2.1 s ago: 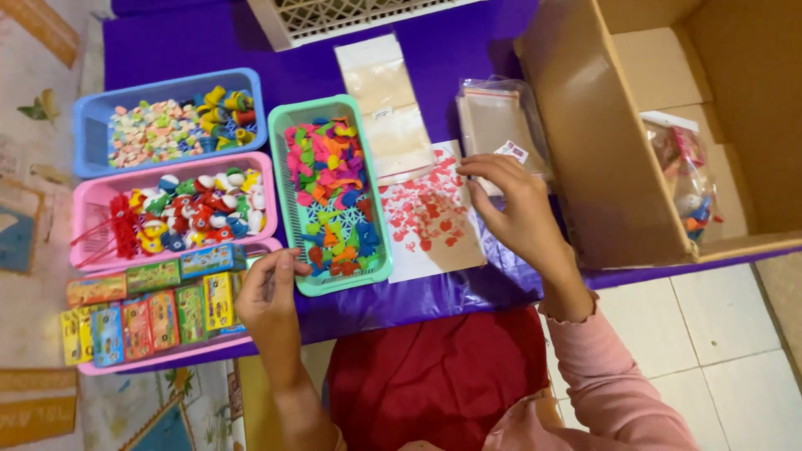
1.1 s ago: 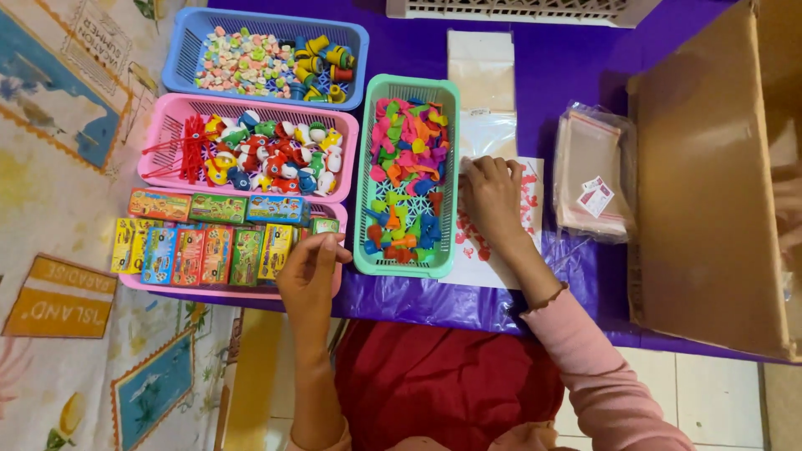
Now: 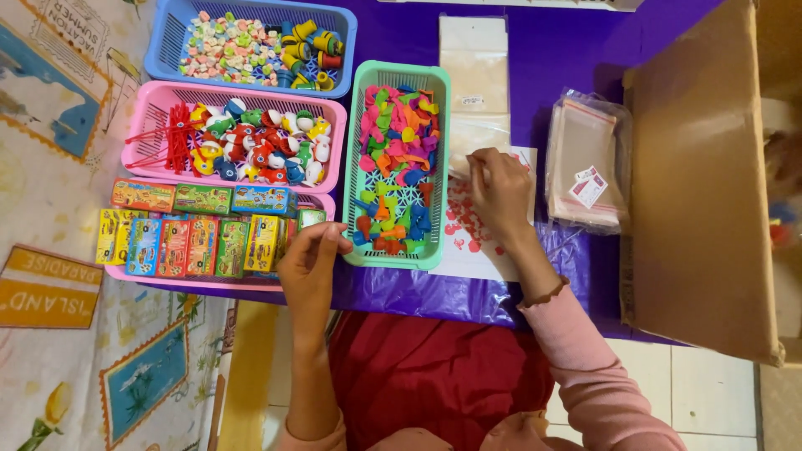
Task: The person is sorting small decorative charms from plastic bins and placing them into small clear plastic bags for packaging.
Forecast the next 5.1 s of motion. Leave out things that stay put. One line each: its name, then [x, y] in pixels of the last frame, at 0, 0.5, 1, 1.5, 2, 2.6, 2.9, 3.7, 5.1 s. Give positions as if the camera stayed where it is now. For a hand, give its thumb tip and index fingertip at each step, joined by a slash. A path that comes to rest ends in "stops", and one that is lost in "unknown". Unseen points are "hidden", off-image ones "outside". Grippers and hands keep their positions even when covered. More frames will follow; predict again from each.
clear plastic bag with white header: [479, 144] [478, 156] [479, 156] [482, 169] [492, 180] [548, 187] [615, 149] [512, 124] [554, 128]
clear plastic bag with white header: hidden hidden hidden hidden hidden [486, 174] [492, 172] [484, 165] [528, 164]
left hand: [332, 227]/[344, 227] [431, 244]/[441, 230] [492, 219]/[487, 175] [505, 214]/[491, 179] [489, 199]/[483, 177] [499, 213]/[486, 185] [501, 208]/[486, 176] [500, 218]/[493, 182] [533, 172]/[495, 122]
right hand: [474, 157]/[475, 162] [492, 153]/[489, 154] [489, 158]/[489, 161] [494, 171]/[489, 175] [529, 172]/[525, 173] [610, 181]/[601, 177] [729, 193]/[732, 193] [501, 144]/[504, 131] [552, 159]/[549, 133]

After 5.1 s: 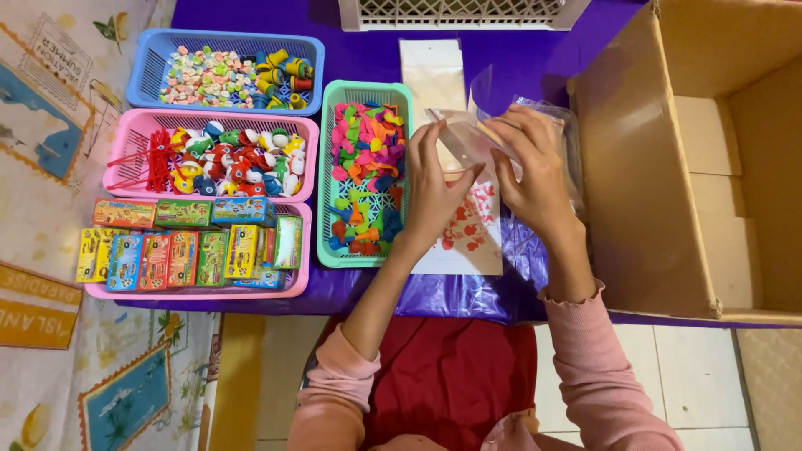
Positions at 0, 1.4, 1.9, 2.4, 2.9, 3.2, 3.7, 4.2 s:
clear plastic bag with white header: [491, 119] [511, 95] [608, 75] [548, 101] [512, 120] [512, 132] [438, 175] [415, 223]
clear plastic bag with white header: [459, 140] [451, 147] [482, 86] [447, 122] [453, 133] stops
left hand: [482, 163]/[443, 120] [430, 150]/[420, 121] [459, 96]/[480, 62] [460, 153]/[442, 133] [456, 143]/[459, 138] [434, 140]/[430, 132] [392, 153]/[395, 162] [399, 187]/[389, 204]
right hand: [494, 147]/[486, 123] [529, 109]/[543, 70] [608, 123]/[658, 81] [570, 125]/[599, 83] [566, 125]/[560, 99] [599, 119]/[593, 103] [512, 168]/[505, 149] [418, 231]/[417, 214]

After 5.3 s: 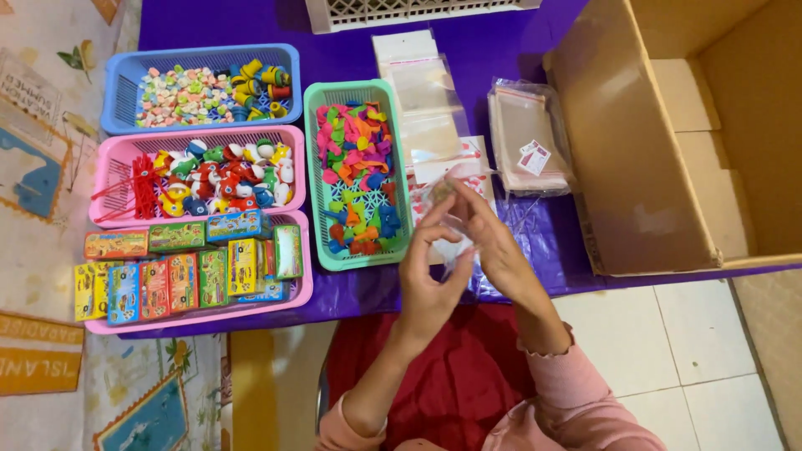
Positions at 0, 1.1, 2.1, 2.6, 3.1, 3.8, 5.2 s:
clear plastic bag with white header: [449, 215] [575, 240] [485, 217] [458, 219] [457, 227] [477, 211] [389, 197]
left hand: [475, 247]/[459, 239] [527, 232]/[546, 263] [472, 207]/[470, 197] [455, 204]/[449, 205] [486, 217]/[478, 227] [500, 224]/[496, 192] [371, 185]/[366, 168]
right hand: [471, 216]/[448, 176] [624, 224]/[609, 214] [537, 236]/[542, 226] [526, 239]/[551, 198] [533, 244]/[532, 208] [551, 273]/[530, 210] [495, 256]/[473, 208]

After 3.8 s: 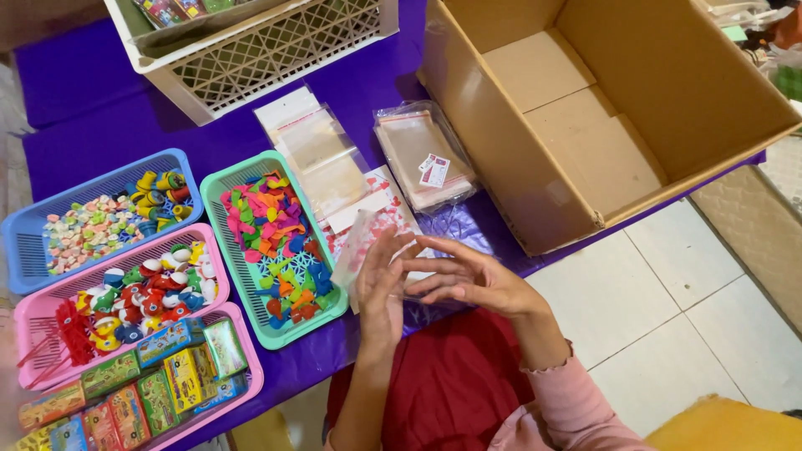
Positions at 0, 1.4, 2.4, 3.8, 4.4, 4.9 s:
clear plastic bag with white header: [373, 257] [299, 266] [129, 448] outside outside [176, 398]
small green toy box: [226, 348] [226, 348] [226, 348] [226, 353] [264, 335] [280, 351]
left hand: [398, 260]/[393, 228] [275, 263]/[268, 247] outside/[165, 383] outside/[109, 429] [155, 431]/[127, 393] [220, 390]/[192, 338]
right hand: [453, 295]/[420, 238] [404, 293]/[370, 254] [247, 403]/[203, 393] [242, 339]/[187, 349] [281, 347]/[252, 320] [294, 365]/[267, 334]

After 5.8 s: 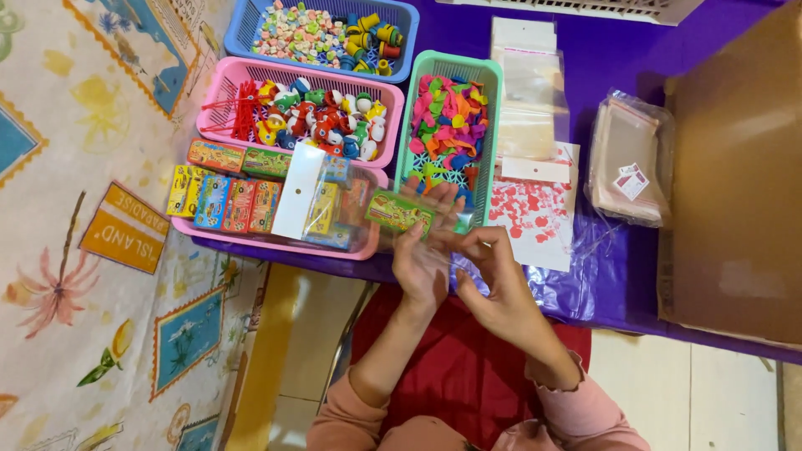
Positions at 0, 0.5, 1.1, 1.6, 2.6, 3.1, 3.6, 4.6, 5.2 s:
clear plastic bag with white header: [373, 213] [386, 212] [413, 206] [441, 215] [451, 201] [460, 200] [588, 215] [548, 272] [558, 248]
small green toy box: [400, 214] [398, 209] [412, 199] [437, 207] [423, 194] [439, 197] [566, 208] [560, 257] [564, 251]
left hand: [419, 225]/[414, 180] [429, 228]/[430, 188] [439, 228]/[428, 177] [455, 236]/[426, 174] [408, 196]/[411, 177] [436, 213]/[435, 187] [569, 323]/[580, 276] [537, 239]/[535, 228] [545, 258]/[534, 228]
right hand: [455, 273]/[462, 248] [469, 276]/[499, 261] [498, 237]/[530, 233] [529, 228]/[551, 212] unknown

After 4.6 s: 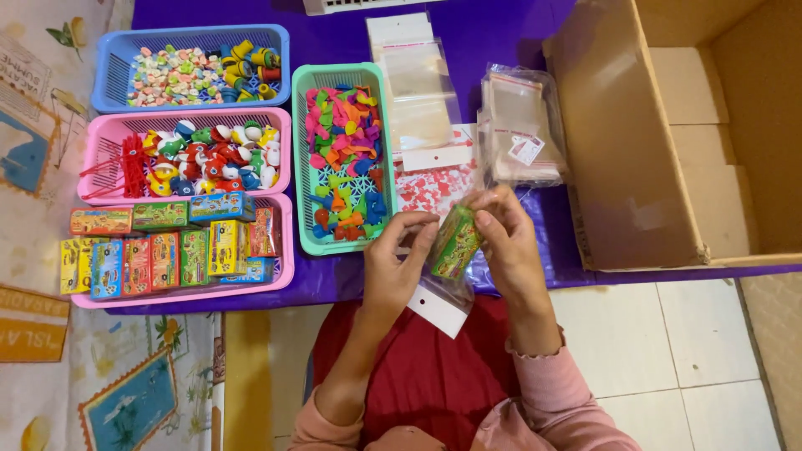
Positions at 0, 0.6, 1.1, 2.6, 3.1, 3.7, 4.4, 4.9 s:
clear plastic bag with white header: [456, 257] [459, 231] [447, 212] [437, 242] [421, 226] [421, 232] [414, 247] [419, 243]
small green toy box: [455, 242] [457, 235] [440, 221] [430, 251] [417, 242] [413, 245] [398, 275] [394, 269]
left hand: [435, 228]/[433, 218] [450, 244]/[438, 217] [447, 243]/[412, 203] [421, 222]/[414, 196] [367, 196]/[374, 192] [413, 224]/[413, 208] [418, 241]/[420, 229] [419, 238]/[426, 227]
right hand: [479, 208]/[475, 205] [486, 207]/[484, 196] [481, 208]/[497, 182] [436, 220]/[439, 222] [436, 215]/[437, 201] [427, 222]/[421, 217] [423, 224]/[418, 226] [436, 216]/[431, 219]

